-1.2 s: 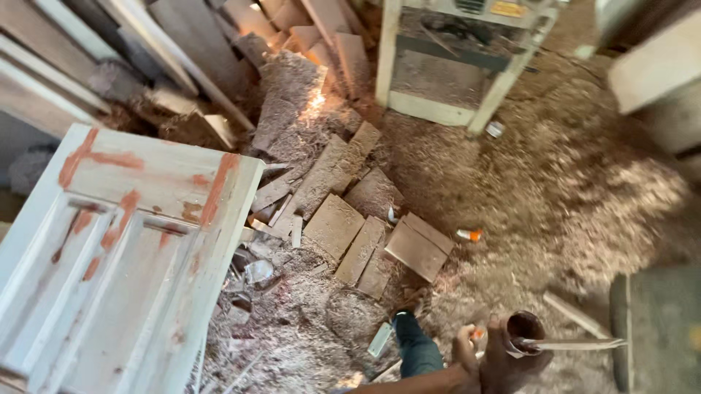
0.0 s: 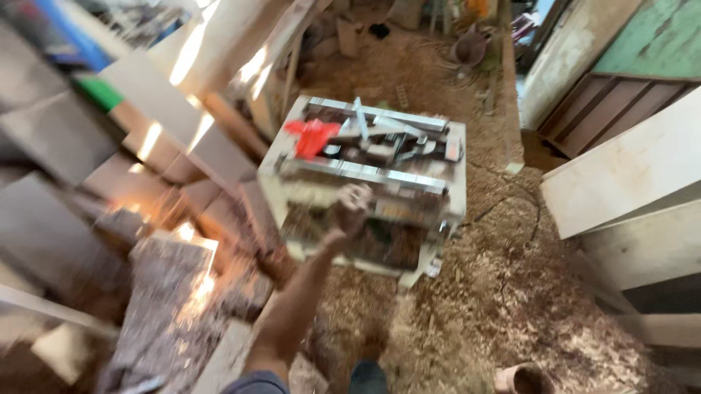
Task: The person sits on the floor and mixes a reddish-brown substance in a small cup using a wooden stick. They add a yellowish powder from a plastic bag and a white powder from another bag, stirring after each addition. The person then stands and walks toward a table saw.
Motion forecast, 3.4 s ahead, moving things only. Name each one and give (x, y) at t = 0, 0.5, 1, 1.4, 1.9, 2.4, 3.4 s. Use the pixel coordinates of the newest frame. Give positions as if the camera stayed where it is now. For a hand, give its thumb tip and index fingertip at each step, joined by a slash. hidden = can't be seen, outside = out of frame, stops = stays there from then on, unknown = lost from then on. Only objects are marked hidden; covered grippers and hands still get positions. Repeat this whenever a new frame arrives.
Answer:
small cup of reddish-brown paste: (524, 381) (493, 345) (531, 385) outside outside outside hidden
white and blue plastic bag: hidden (318, 158) (317, 136) (320, 161) (466, 334) outside outside
left hand: (367, 195)/(363, 199) (312, 162)/(303, 159) (305, 137)/(306, 124) (313, 163)/(314, 157) (454, 330)/(473, 335) outside outside
right hand: (492, 342)/(530, 339) (496, 325)/(528, 327) (506, 347)/(534, 351) outside outside outside unknown

